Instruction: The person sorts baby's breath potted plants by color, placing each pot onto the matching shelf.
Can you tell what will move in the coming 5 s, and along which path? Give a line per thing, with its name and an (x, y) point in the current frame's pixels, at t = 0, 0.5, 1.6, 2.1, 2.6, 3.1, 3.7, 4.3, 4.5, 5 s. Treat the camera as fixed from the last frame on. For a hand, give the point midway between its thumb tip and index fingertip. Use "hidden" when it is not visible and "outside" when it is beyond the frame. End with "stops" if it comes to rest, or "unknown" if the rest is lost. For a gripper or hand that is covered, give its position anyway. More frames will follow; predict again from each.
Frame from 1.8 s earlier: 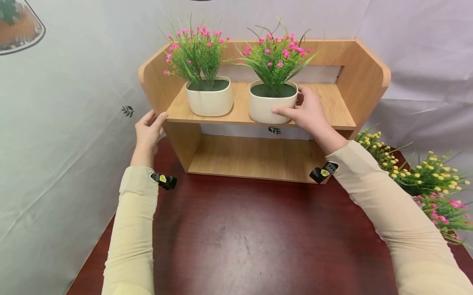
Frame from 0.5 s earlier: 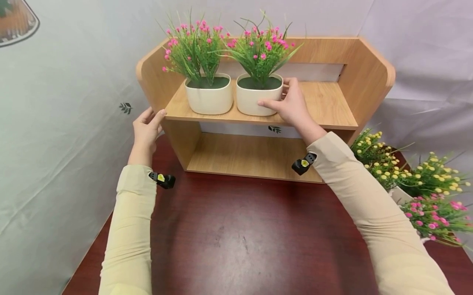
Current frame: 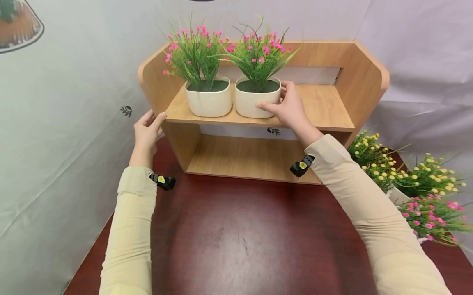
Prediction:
right hand: (266, 91) (270, 94) (288, 131) (296, 146) (306, 159) (318, 176) (327, 192) (345, 207) (351, 212) (368, 227)

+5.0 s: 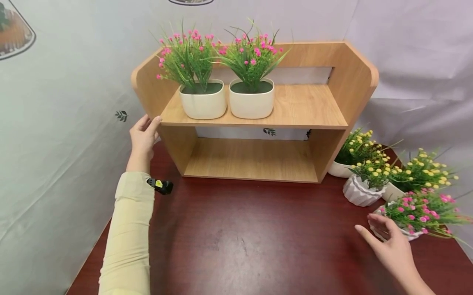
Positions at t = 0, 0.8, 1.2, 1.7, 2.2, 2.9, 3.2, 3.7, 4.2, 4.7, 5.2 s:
pink flowers in white ribbed pot: (410, 216) (410, 216) (410, 216) (410, 216) (406, 216) (405, 216) (401, 216) (392, 216) (382, 214) (377, 207) (368, 197)
right hand: (364, 223) (403, 237) (412, 237) (410, 220) (409, 216) (409, 217) (409, 218) (400, 220) (385, 223) (380, 221) (373, 218)

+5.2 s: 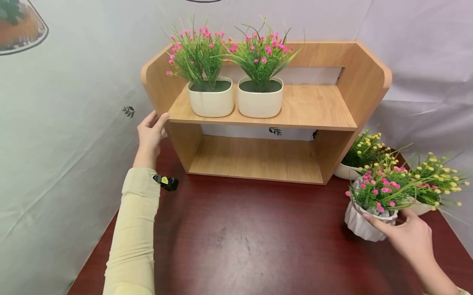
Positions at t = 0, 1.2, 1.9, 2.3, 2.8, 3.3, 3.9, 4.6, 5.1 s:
pink flowers in white ribbed pot: (377, 200) (371, 170) (363, 140) (352, 114) (334, 94) (326, 87) (316, 83) stops
right hand: (380, 221) (377, 188) (370, 160) (355, 133) (333, 103) (324, 94) (316, 87) (314, 81) (315, 81)

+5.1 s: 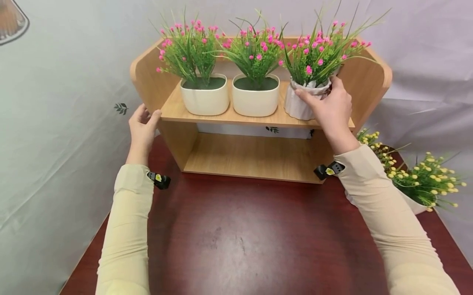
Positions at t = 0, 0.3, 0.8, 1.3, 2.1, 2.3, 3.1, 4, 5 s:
yellow flowers in white ribbed pot: (360, 194) (360, 194) (360, 194) (360, 194) (360, 194) (360, 194) (360, 194) (377, 185) (376, 184)
right hand: (313, 79) (317, 83) (326, 105) (337, 131) (331, 165) (333, 171) (354, 182) (375, 189) (378, 187)

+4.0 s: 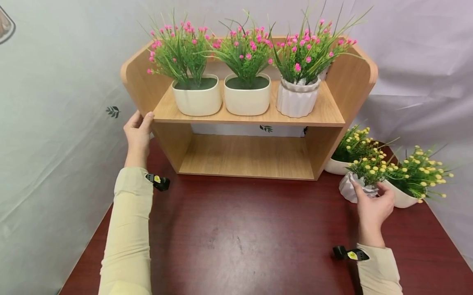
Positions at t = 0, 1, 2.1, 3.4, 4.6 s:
yellow flowers in white ribbed pot: (364, 178) (365, 178) (362, 181) (339, 192) (313, 189)
right hand: (367, 184) (370, 182) (362, 187) (345, 198) (318, 196)

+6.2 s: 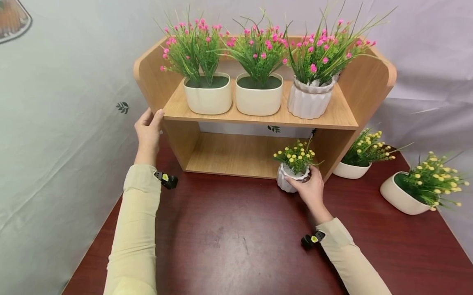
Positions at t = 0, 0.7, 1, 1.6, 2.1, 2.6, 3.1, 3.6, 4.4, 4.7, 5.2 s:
yellow flowers in white ribbed pot: (294, 167) (290, 164) (286, 164) (281, 164) (274, 162) (266, 160) (259, 159) (251, 157) (233, 153) (227, 152) (221, 149)
right hand: (296, 172) (291, 170) (292, 173) (288, 172) (280, 171) (272, 170) (265, 168) (257, 167) (237, 163) (232, 161) (224, 158)

